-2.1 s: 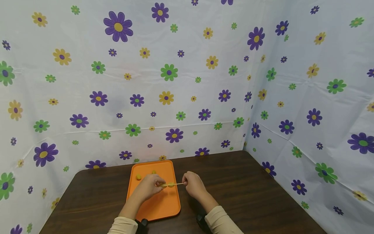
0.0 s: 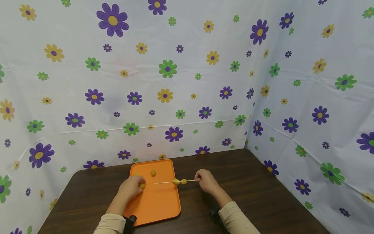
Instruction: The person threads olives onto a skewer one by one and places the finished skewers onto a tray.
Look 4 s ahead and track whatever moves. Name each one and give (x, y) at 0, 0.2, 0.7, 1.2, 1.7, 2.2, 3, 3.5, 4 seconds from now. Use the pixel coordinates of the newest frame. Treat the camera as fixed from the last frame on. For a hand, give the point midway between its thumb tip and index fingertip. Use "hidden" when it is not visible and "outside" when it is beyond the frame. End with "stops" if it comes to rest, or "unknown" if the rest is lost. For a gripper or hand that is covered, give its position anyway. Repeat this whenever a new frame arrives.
wooden skewer: (176, 182) (176, 181) (176, 177) (178, 175) (175, 176) (174, 177) stops
green olive: (176, 182) (176, 181) (176, 177) (178, 175) (175, 176) (175, 177) (176, 178) stops
green olive: (142, 186) (142, 186) (144, 184) (148, 180) (148, 179) (149, 179) (152, 179) stops
left hand: (142, 190) (142, 190) (144, 187) (147, 183) (147, 182) (148, 182) (151, 181) stops

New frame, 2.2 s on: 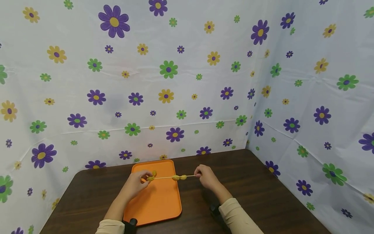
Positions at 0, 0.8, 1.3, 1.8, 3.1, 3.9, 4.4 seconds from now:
green olive: (150, 179) (153, 179) (154, 179) (155, 180) (157, 182) stops
left hand: (149, 182) (152, 181) (154, 182) (154, 183) (157, 186) stops

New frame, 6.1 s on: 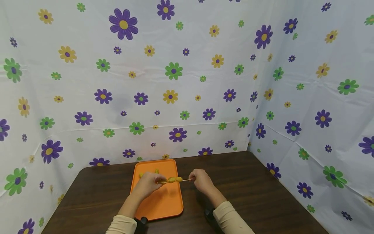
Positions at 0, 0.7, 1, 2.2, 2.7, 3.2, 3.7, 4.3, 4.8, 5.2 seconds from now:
wooden skewer: (172, 181) (171, 180) (171, 181) (178, 178) (179, 177) (178, 177) (176, 178) stops
green olive: (179, 179) (178, 178) (178, 178) (186, 176) (187, 175) (186, 176) (184, 176) stops
green olive: (171, 180) (170, 179) (170, 179) (178, 176) (180, 175) (180, 176) (178, 176) (175, 178) stops
green olive: (163, 182) (162, 182) (163, 182) (172, 178) (172, 176) (172, 177) (170, 177) (168, 179) stops
green olive: (140, 175) (140, 175) (140, 175) (140, 175) (142, 174) (143, 176) (143, 177) (150, 180) (152, 181) (153, 181)
left hand: (164, 186) (162, 185) (162, 186) (141, 174) (139, 177) (141, 179) (142, 181) (149, 184) (151, 185) (152, 184)
right hand: (193, 183) (191, 182) (191, 182) (198, 180) (199, 179) (198, 179) (197, 180) stops

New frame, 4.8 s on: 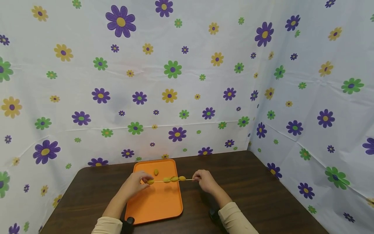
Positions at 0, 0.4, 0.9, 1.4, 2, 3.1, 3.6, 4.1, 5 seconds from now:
left hand: (150, 185) (151, 185) (151, 185) (153, 184) (153, 185) (155, 185) (156, 185) (155, 186) (158, 183)

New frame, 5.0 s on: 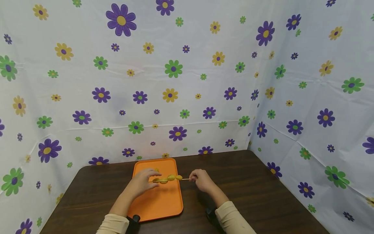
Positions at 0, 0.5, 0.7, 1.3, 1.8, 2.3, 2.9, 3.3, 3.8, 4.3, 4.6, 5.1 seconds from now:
wooden skewer: (170, 180) (169, 180) (169, 181) (176, 181) (177, 181) (177, 181) (178, 182) (171, 181) (171, 181) (171, 181) (170, 182) (166, 182)
left hand: (159, 183) (169, 181) (173, 182) (173, 184) (174, 184) (174, 184) (174, 184) (167, 183) (168, 185) (168, 183) (167, 185) (159, 184)
right hand: (191, 181) (188, 183) stops

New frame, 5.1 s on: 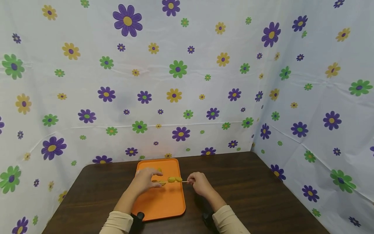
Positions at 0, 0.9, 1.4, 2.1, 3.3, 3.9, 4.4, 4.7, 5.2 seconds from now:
wooden skewer: (169, 182) (168, 182) (168, 182) (169, 181) (169, 181) (179, 176) (183, 173) (184, 172) (186, 172)
green olive: (179, 179) (178, 179) (176, 180) (180, 178) (180, 178) (188, 174) (194, 171) (195, 171) (197, 170)
green olive: (171, 179) (170, 179) (169, 180) (172, 179) (172, 178) (182, 173) (187, 170) (188, 170) (190, 169)
green olive: (162, 183) (162, 183) (162, 183) (164, 182) (164, 182) (174, 177) (179, 173) stops
green olive: hidden hidden hidden (155, 182) (157, 181) (167, 176) (172, 172) (173, 171) (175, 171)
left hand: (161, 183) (162, 188) (162, 189) (155, 185) (157, 185) (151, 177) (155, 173) (157, 170) (158, 174)
right hand: (189, 185) (188, 184) (187, 185) (190, 184) (190, 184) (198, 180) (203, 177) (204, 177) (206, 176)

